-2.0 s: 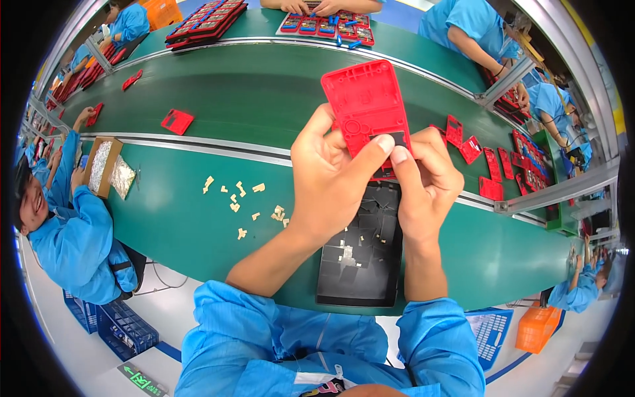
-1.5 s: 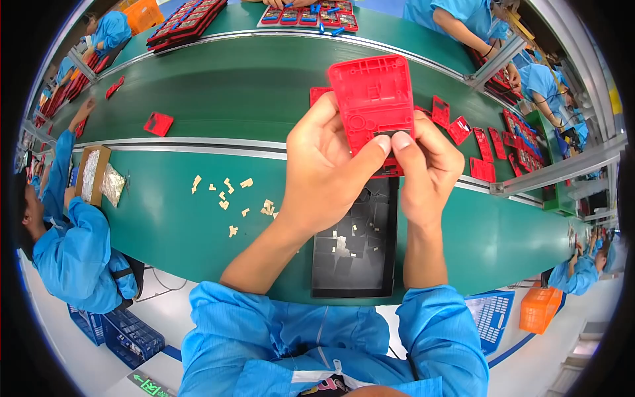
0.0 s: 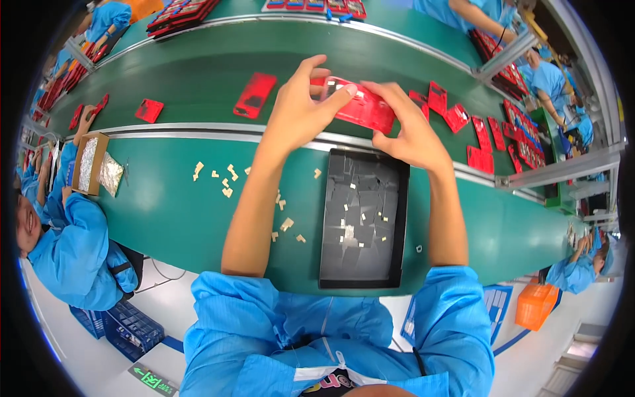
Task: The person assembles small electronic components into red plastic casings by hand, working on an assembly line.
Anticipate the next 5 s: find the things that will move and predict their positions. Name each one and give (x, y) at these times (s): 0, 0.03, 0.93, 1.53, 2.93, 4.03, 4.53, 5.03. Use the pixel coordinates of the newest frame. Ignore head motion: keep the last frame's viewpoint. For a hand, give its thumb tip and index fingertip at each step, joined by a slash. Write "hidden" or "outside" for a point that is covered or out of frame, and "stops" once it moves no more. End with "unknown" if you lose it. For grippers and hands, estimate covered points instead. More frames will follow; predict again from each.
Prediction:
red plastic casing: (359, 105) (360, 109) (362, 86) (371, 70) (431, 87) (484, 109) (462, 110) (308, 86)
flat black rectangular component: hidden hidden (348, 165) (395, 118) (403, 101) (399, 111) (386, 111) hidden
left hand: (346, 83)/(329, 67) (352, 89)/(339, 75) (343, 81)/(350, 66) (353, 80)/(345, 58) (385, 97)/(375, 68) (403, 114)/(392, 78) (386, 104)/(380, 70) (304, 94)/(288, 77)
right hand: (381, 128)/(378, 85) (380, 132)/(372, 85) (356, 175)/(352, 168) (409, 120)/(409, 100) (420, 109)/(425, 101) (404, 125)/(416, 135) (407, 109)/(405, 124) (375, 117)/(375, 106)

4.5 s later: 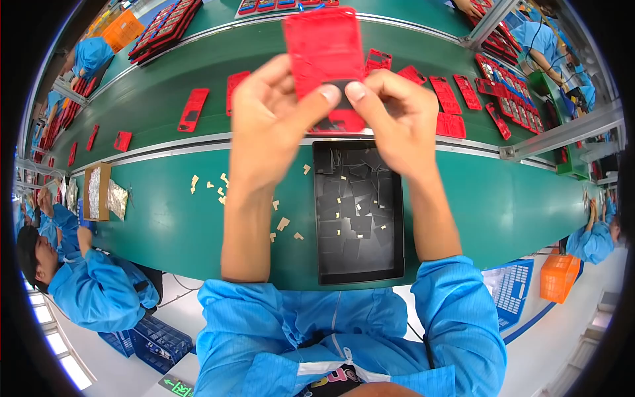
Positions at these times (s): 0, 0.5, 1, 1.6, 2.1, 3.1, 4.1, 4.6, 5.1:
red plastic casing: (325, 69) (270, 87) (211, 101) stops
red plastic casing: (411, 76) (411, 76) (391, 75) (347, 100) (334, 111) (270, 87) (295, 72) (308, 65) (305, 71)
flat black rectangular component: (340, 94) hidden hidden (212, 106) stops
flat black rectangular component: hidden hidden hidden hidden (373, 161) (355, 86) (359, 85) (352, 86) (349, 98)
left hand: (328, 88)/(321, 55) (277, 94)/(260, 81) (312, 88)/(302, 81) (343, 87)/(349, 86) (324, 82)/(344, 59) (303, 70)/(311, 57) unknown
right hand: (357, 88)/(360, 104) (353, 103)/(351, 92) (370, 79)/(384, 61) (352, 120)/(373, 49) (374, 162)/(384, 158) (375, 91)/(373, 72) (380, 89)/(383, 74) (372, 95)/(376, 75) (359, 108)/(365, 102)

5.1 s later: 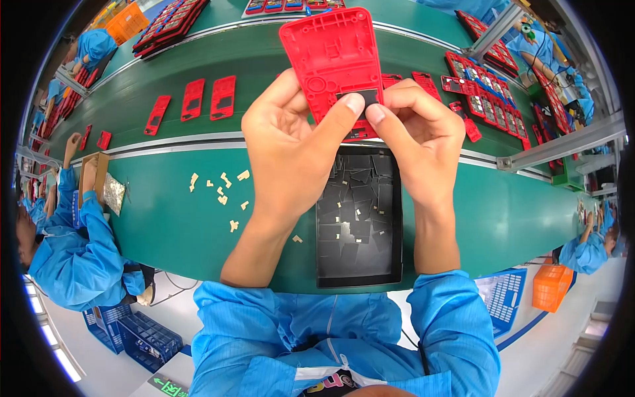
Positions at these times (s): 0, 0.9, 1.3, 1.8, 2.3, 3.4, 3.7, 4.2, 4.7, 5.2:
red plastic casing: (334, 71) (314, 72) (322, 103) (237, 105) stops
red plastic casing: (391, 124) (391, 124) (371, 123) (368, 111) (330, 74) (328, 57) (341, 62) (358, 64) (348, 61) (338, 62)
flat black rectangular component: (358, 101) (310, 83) hidden hidden hidden hidden hidden hidden hidden hidden
flat black rectangular component: hidden hidden hidden hidden hidden (377, 74) (373, 83) (374, 85) (363, 85) (356, 92)
left hand: (354, 98)/(343, 63) (310, 79)/(292, 59) (312, 103)/(300, 84) (355, 111)/(342, 91) (325, 66)/(331, 69) (336, 82)/(343, 59) (337, 83)/(342, 61) (348, 90)/(350, 63) (346, 90)/(348, 63) (352, 97)/(344, 65)
right hand: (366, 112)/(372, 106) (425, 77)/(417, 76) (393, 121)/(404, 117) (386, 104)/(394, 104) (376, 173)/(386, 165) (397, 89)/(404, 66) (395, 91)/(396, 73) (394, 87)/(396, 74) (375, 96)/(385, 78) (364, 100)/(367, 96)

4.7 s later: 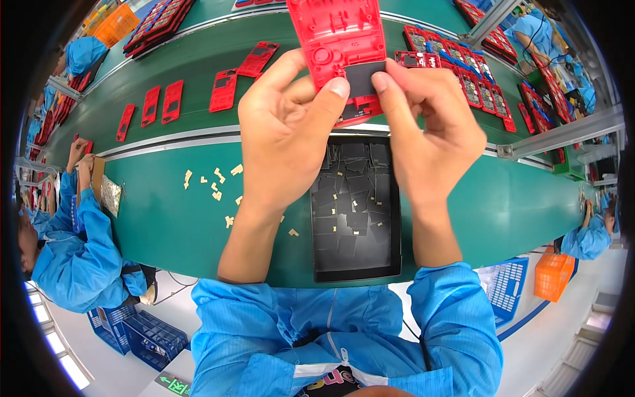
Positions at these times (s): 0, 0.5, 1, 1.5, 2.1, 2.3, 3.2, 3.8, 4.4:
red plastic casing: (340, 58) (327, 59) (345, 83) (281, 90) (243, 102) stops
red plastic casing: (390, 80) (390, 80) (390, 80) (390, 80) (299, 77) (293, 69) (291, 63) (330, 64) (405, 131)
flat black rectangular component: (364, 78) (355, 88) (368, 99) hidden hidden hidden hidden (207, 111) (207, 111)
flat black rectangular component: hidden hidden hidden hidden hidden hidden (327, 161) (409, 67) (448, 58)
left hand: (344, 82)/(346, 51) (351, 90)/(342, 52) (364, 93)/(365, 70) (293, 96)/(282, 85) (295, 75)/(288, 82) (302, 64)/(312, 69) (300, 52)/(315, 44) (333, 64)/(342, 49) (405, 139)/(404, 97)
right hand: (378, 87)/(388, 67) (365, 92)/(369, 87) (371, 87)/(388, 106) (371, 58)/(372, 63) (313, 85)/(325, 74) (317, 82)/(328, 72) (347, 172)/(338, 164) (415, 76)/(420, 49) (446, 67)/(454, 63)

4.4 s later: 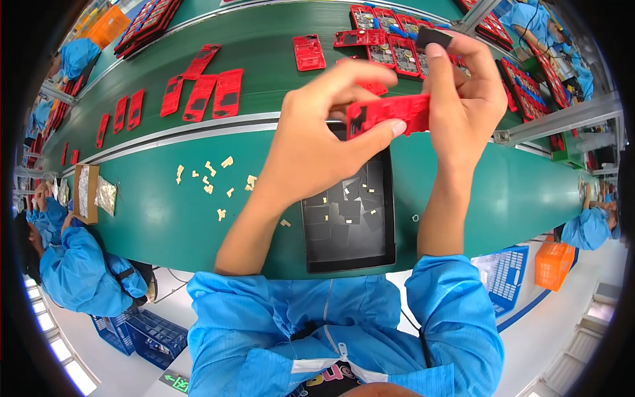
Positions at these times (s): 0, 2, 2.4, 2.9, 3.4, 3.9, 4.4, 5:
red plastic casing: (389, 116) (305, 55) (322, 61) (322, 75) (208, 88) (222, 91) stops
red plastic casing: (309, 53) (309, 53) (309, 53) (309, 53) (309, 53) (309, 53) (212, 65) (211, 52)
flat black rectangular component: (434, 39) (330, 70) (346, 82) (328, 91) (224, 90) (239, 96) (230, 97) (230, 97)
left hand: (391, 124)/(388, 81) (331, 73)/(317, 37) (348, 82)/(339, 45) (357, 87)/(357, 61) (239, 85)/(228, 77) (258, 79)/(247, 83) (235, 68)/(216, 76) (238, 35)/(256, 32)
right hand: (432, 48)/(440, 44) (357, 84)/(366, 62) (364, 85)/(377, 95) (362, 77)/(381, 100) (342, 57)/(343, 66) (347, 75)/(338, 62) (366, 74)/(357, 64) (338, 146)/(326, 137)

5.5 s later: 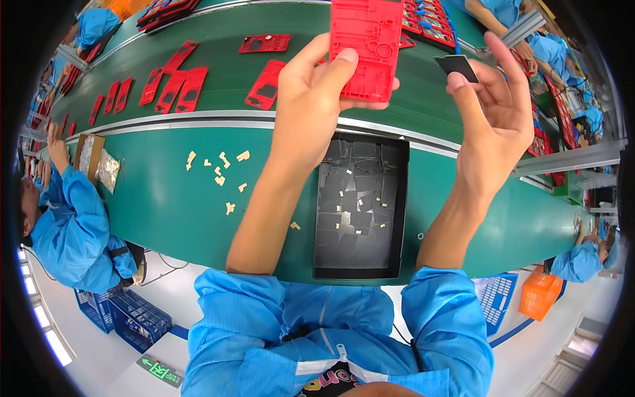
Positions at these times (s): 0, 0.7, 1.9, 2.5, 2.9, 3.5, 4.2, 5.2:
red plastic casing: (365, 45) (407, 96) (388, 62) (365, 62) (375, 68) (402, 83) (301, 51) (404, 83)
flat black rectangular component: (456, 68) (455, 87) (405, 81) (389, 75) (401, 90) (419, 107) (258, 58) hidden
left hand: (352, 50)/(367, 35) (370, 91)/(370, 49) (376, 64)/(373, 44) (383, 74)/(371, 49) (398, 86)/(390, 56) (411, 109)/(404, 66) (256, 56)/(250, 45) (320, 59)/(313, 52)
right hand: (457, 74)/(477, 47) (466, 89)/(476, 74) (424, 87)/(425, 74) (397, 95)/(406, 70) (411, 96)/(411, 100) (418, 109)/(427, 120) (516, 89)/(491, 76) (480, 133)/(498, 143)

